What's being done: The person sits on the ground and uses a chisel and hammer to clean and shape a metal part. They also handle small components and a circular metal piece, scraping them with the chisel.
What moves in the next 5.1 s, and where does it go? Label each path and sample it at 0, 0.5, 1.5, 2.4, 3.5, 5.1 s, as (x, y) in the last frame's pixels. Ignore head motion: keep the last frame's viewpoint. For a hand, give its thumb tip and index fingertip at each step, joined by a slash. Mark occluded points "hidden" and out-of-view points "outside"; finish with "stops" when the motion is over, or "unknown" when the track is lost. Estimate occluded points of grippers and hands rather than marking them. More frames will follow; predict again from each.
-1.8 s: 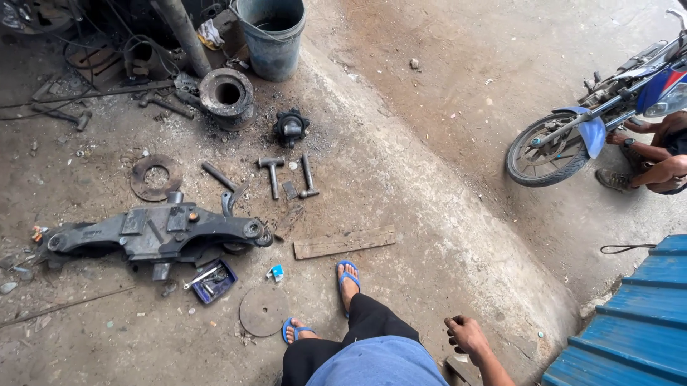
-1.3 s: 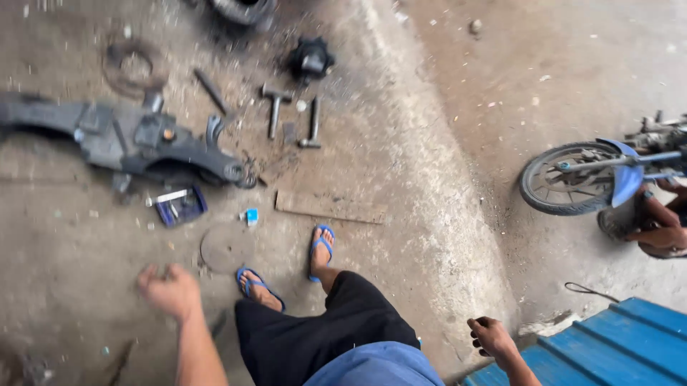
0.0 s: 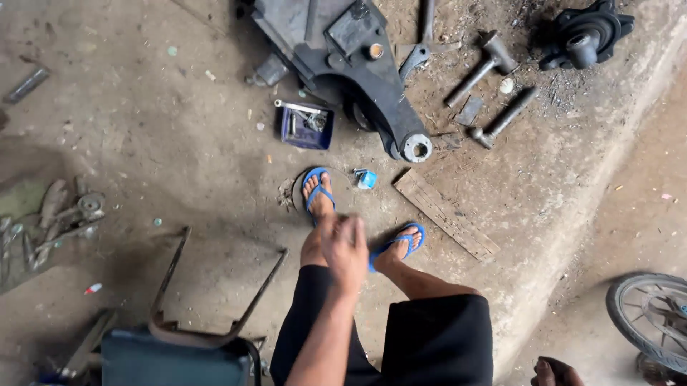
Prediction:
flat dark metal chisel blade: (311, 19) (302, 11) (469, 116) (404, 78) hidden hidden
left hand: (359, 216)/(356, 210) (298, 27)/(274, 23) (465, 119)/(458, 119) (398, 114)/(380, 99) (398, 109)/(381, 94) (404, 106)/(394, 100)

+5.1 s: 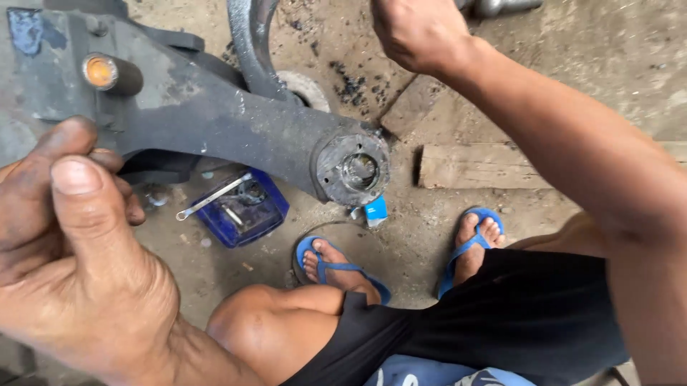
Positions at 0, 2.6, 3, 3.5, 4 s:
flat dark metal chisel blade: hidden (225, 15) (222, 20) outside outside
left hand: (76, 161)/(96, 148) outside outside outside outside
right hand: outside/(394, 1) outside/(282, 18) outside/(288, 13) outside outside

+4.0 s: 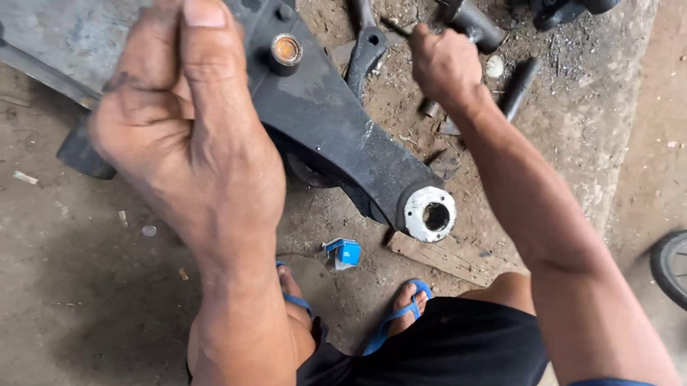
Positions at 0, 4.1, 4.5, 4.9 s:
flat dark metal chisel blade: (397, 28) (549, 179) hidden hidden
left hand: (200, 13)/(239, 56) (266, 106)/(272, 134) (382, 85)/(370, 99) (434, 98)/(391, 88)
right hand: (423, 38)/(424, 41) (552, 188)/(566, 204) (553, 187)/(562, 200) (557, 194)/(544, 219)

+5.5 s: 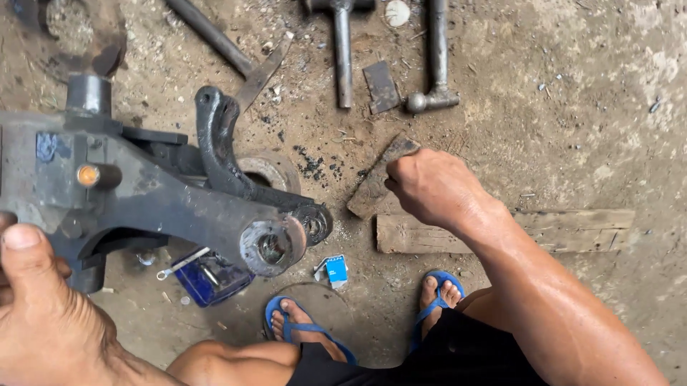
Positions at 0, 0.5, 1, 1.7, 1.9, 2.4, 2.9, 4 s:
flat dark metal chisel blade: hidden (366, 192) (375, 195) (361, 188) (372, 189) (380, 179) (365, 163) (354, 186)
left hand: (21, 227)/(10, 219) outside (80, 263)/(77, 246) (52, 256)/(43, 253) (56, 246)/(43, 247) (31, 231)/outside (14, 243)/outside outside
right hand: (392, 180)/(412, 187) (393, 187)/(393, 188) (391, 188)/(397, 191) (383, 184)/(384, 183) (390, 188)/(393, 183) (397, 172)/(411, 184) (387, 166)/(387, 165) (366, 182)/(373, 181)

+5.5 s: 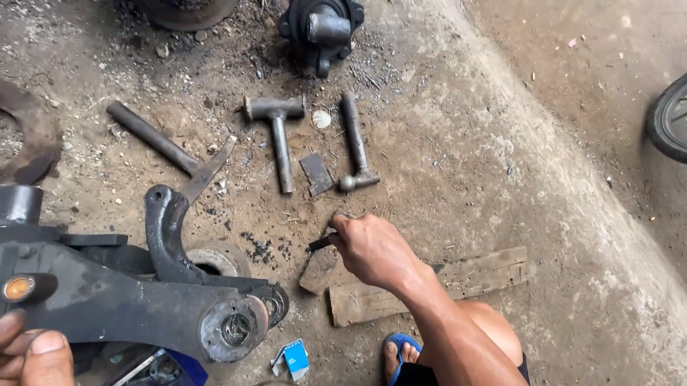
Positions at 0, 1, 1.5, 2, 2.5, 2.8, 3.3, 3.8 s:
flat dark metal chisel blade: (321, 243) (276, 209) (163, 192) (171, 213) (136, 223) (153, 213) (179, 195) (158, 194)
right hand: (332, 231)/(345, 246) (311, 220)/(303, 215) (188, 192)/(205, 201) (179, 217)/(196, 224) (133, 199)/(149, 199) (125, 196)/(146, 187) (203, 198)/(207, 202) (179, 178)/(196, 194)

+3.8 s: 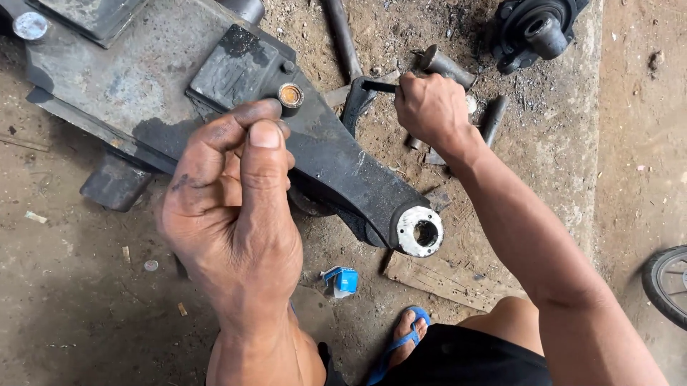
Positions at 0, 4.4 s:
flat dark metal chisel blade: (380, 86) (509, 191)
left hand: (262, 135)/(266, 124) (249, 242)/(252, 246)
right hand: (407, 85)/(412, 106) (516, 216)/(517, 219)

